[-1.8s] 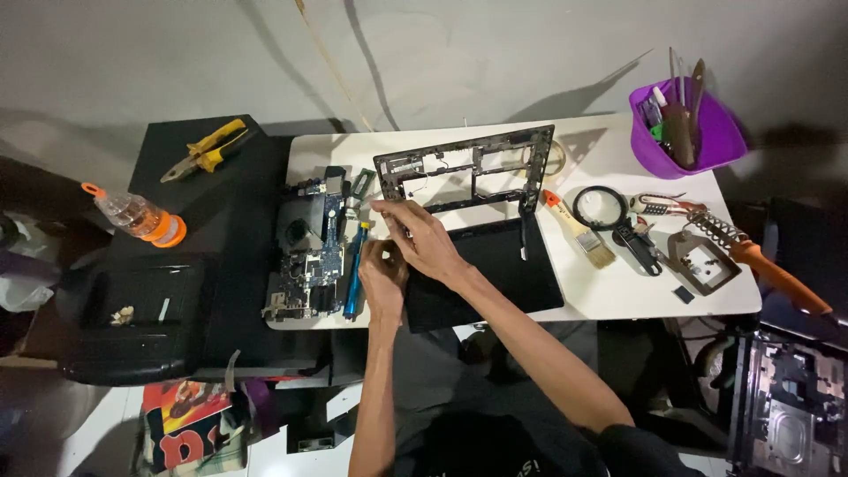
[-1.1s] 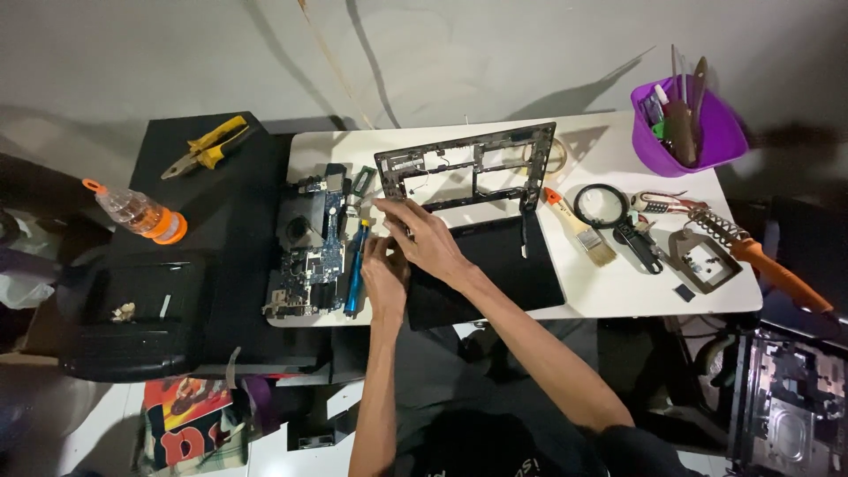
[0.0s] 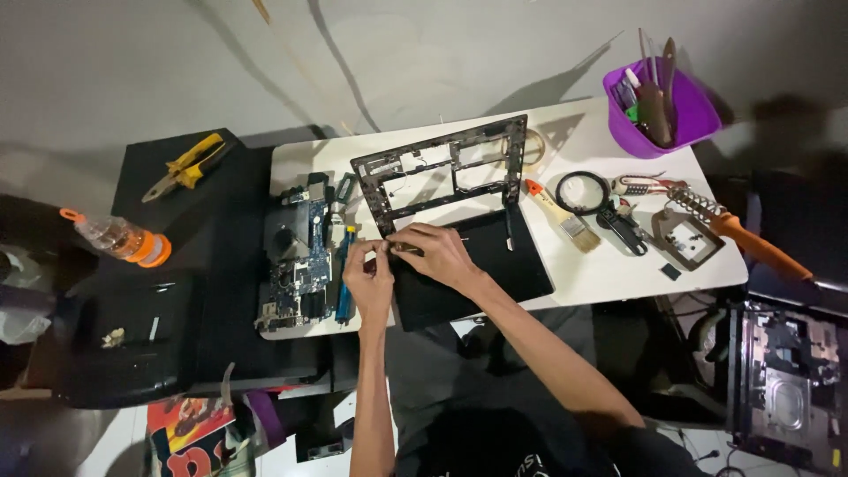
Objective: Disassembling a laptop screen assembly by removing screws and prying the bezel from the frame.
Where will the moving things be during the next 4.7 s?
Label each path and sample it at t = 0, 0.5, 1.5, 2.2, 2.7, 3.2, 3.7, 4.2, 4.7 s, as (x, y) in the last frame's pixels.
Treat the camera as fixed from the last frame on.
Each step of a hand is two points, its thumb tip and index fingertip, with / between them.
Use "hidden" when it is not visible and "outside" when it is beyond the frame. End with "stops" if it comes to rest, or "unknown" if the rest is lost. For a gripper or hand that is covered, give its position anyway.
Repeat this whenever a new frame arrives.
small amber-handled screwdriver: (405, 248) (449, 241) (560, 235) (553, 235) (587, 298) (574, 321) (525, 344) (568, 321) (566, 318)
left hand: (380, 244)/(385, 246) (414, 248)/(413, 255) (490, 241)/(486, 225) (491, 224)/(490, 217) (530, 301)/(527, 276) (483, 314)/(484, 300) (453, 319)/(487, 307) (470, 313)/(474, 298) (467, 315)/(477, 300)
right hand: (395, 246)/(390, 238) (442, 249)/(443, 232) (550, 236)/(554, 231) (536, 227)/(543, 221) (572, 293)/(570, 284) (556, 312)/(556, 288) (511, 337)/(510, 298) (551, 316)/(563, 282) (542, 313)/(554, 286)

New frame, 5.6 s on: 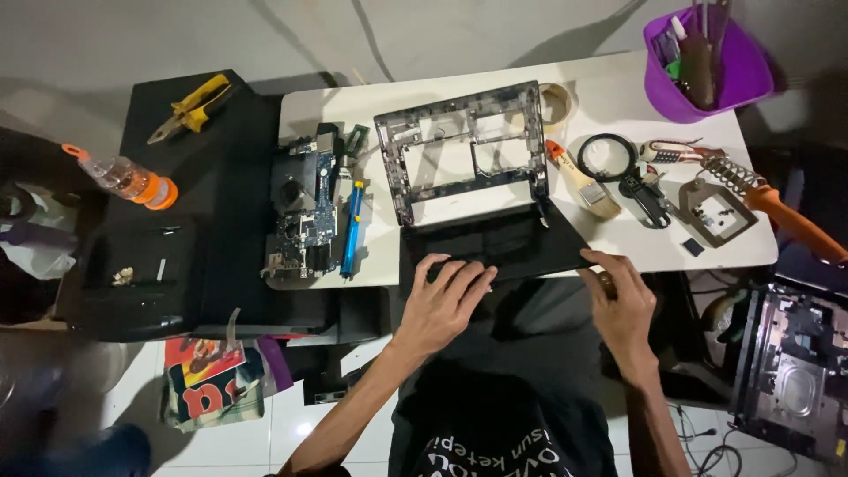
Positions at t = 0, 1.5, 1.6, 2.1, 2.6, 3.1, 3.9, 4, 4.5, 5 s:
black laptop screen with hinged chassis frame: (474, 223) (486, 210) (487, 211) (507, 215) (507, 212) (493, 191) (499, 186) stops
small amber-handled screwdriver: (606, 284) (615, 213) (615, 214) (647, 226) (688, 251) (640, 243) (551, 246) (547, 245) (554, 269) (577, 244)
left hand: (489, 281)/(493, 272) (485, 229)/(488, 220) (485, 228)/(489, 218) (500, 235)/(513, 218) (501, 288)/(527, 277) (487, 277)/(507, 267) (545, 230)/(557, 235) (538, 226)/(550, 230) (498, 189)/(508, 204) (532, 250)/(555, 239)
right hand: (582, 266)/(585, 250) (591, 203)/(591, 198) (591, 201)/(592, 196) (648, 211)/(636, 212) (754, 234)/(704, 238) (665, 246)/(655, 240) (565, 261)/(556, 253) (559, 260)/(554, 250) (568, 267)/(563, 257) (596, 248)/(585, 238)

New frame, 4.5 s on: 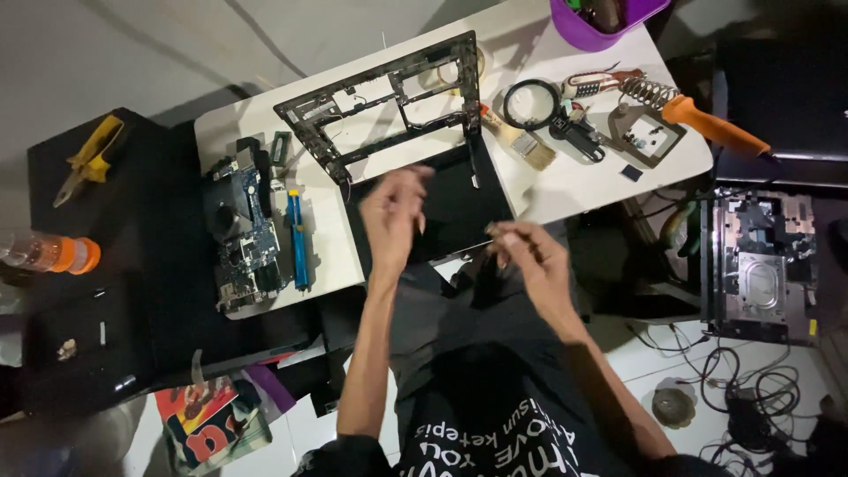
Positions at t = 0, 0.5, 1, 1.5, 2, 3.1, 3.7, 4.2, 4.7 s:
small amber-handled screwdriver: (493, 240) (508, 210) (512, 218) (523, 223) (524, 243) (553, 236) (543, 220) (544, 212) (542, 213)
left hand: (413, 174)/(426, 187) (465, 227)/(484, 210) (488, 226)/(495, 218) (498, 228)/(502, 223) (521, 252)/(518, 236) (499, 214)/(495, 197) (511, 204)/(517, 178) (502, 179)/(514, 172) (509, 186)/(514, 174)
right hand: (505, 235)/(499, 225) (527, 210)/(515, 201) (528, 213)/(521, 211) (536, 221)/(530, 220) (528, 246)/(516, 239) (546, 236)/(540, 223) (539, 228)/(532, 209) (540, 214)/(533, 200) (539, 219)/(533, 203)

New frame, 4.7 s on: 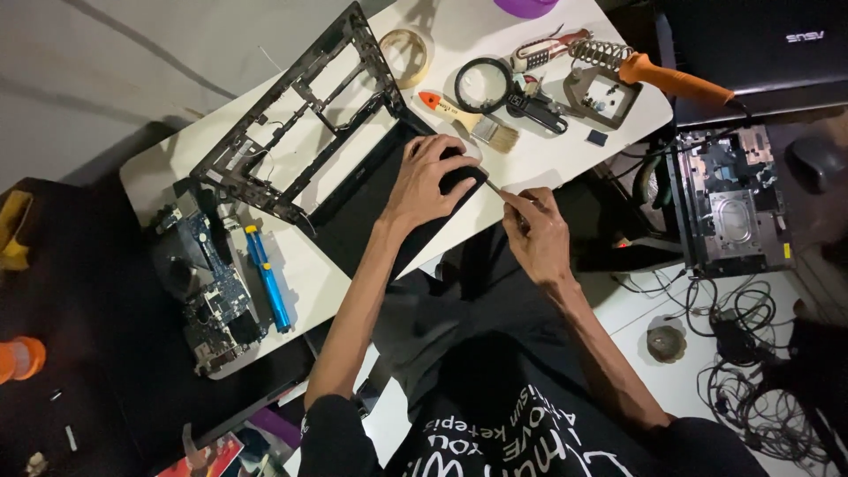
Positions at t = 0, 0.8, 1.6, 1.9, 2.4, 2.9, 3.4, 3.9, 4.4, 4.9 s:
small amber-handled screwdriver: (513, 203) (509, 205) (510, 212) (514, 206) (523, 205) (526, 194) (502, 149) (503, 170) stops
left hand: (474, 180)/(476, 166) (468, 175)/(480, 164) (472, 178)/(477, 154) (476, 199)/(459, 178) (468, 197)/(455, 187) (476, 192)/(447, 180) (458, 208)/(454, 188) (435, 234)/(430, 217) (436, 232)/(424, 214) (425, 231)/(421, 218)
right hand: (511, 209)/(501, 194) (509, 210)/(498, 194) (503, 214)/(494, 198) (509, 211)/(500, 194) (515, 200)/(505, 187) (514, 189)/(506, 177) (495, 160)/(487, 149) (448, 211)/(440, 211) (448, 215)/(439, 202) (458, 222)/(426, 191)

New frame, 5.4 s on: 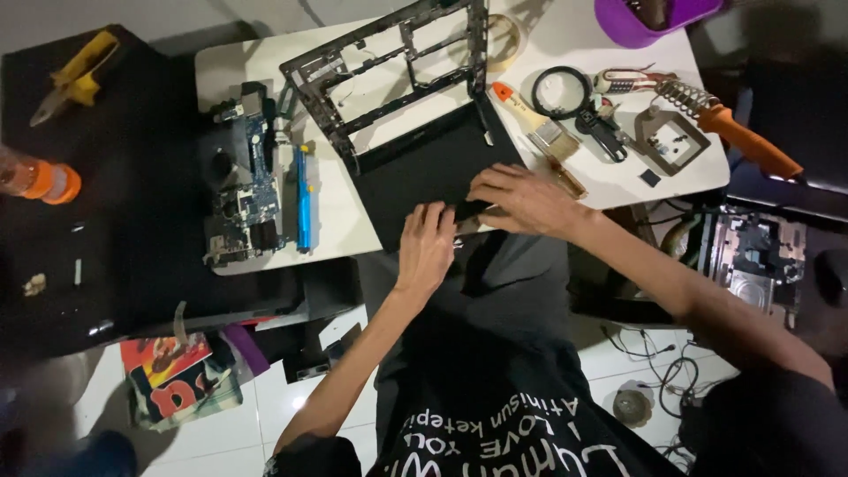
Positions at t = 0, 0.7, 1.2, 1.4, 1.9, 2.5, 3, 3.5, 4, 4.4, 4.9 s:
black laptop screen with hinged chassis frame: (420, 136) (422, 136) (419, 137) (417, 134) (420, 137) (421, 138) (423, 140) (420, 141) (437, 139) stops
left hand: (450, 226)/(451, 212) (437, 223)/(436, 210) (426, 233)/(426, 217) (425, 229)/(422, 210) (414, 237)/(417, 223) (415, 240)/(414, 220) (414, 242)/(412, 220) (448, 230)/(447, 209) (383, 222)/(396, 201) (436, 243)/(434, 222) (422, 233)/(421, 213)
right hand: (479, 216)/(470, 196) (459, 221)/(453, 206) (450, 230)/(442, 209) (448, 228)/(439, 210) (440, 237)/(432, 226) (437, 234)/(429, 225) (440, 237)/(429, 216) (483, 219)/(478, 206) (454, 240)/(449, 219) (473, 236)/(460, 220) (460, 240)/(452, 221)

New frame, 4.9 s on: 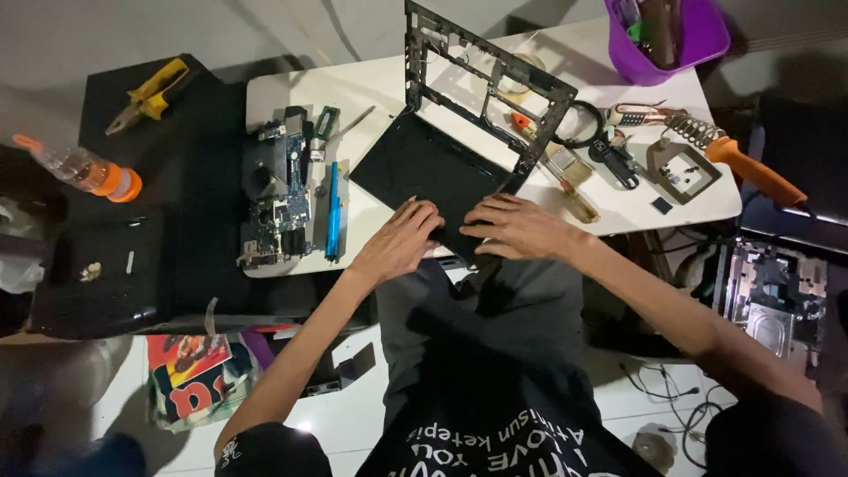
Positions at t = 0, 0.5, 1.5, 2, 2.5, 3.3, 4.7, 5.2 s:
left hand: (439, 242)/(439, 223) (444, 242)/(447, 217) (460, 260)/(453, 223) (461, 257)/(452, 221) (464, 265)/(454, 219) (456, 251)/(461, 231) (473, 245)/(461, 233) (474, 242)/(461, 227)
right hand: (475, 250)/(468, 232) (470, 248)/(465, 235) (470, 253)/(451, 229) (471, 256)/(452, 221) (475, 250)/(451, 222) (491, 224)/(479, 215) (481, 232)/(469, 221) (482, 230)/(481, 223)

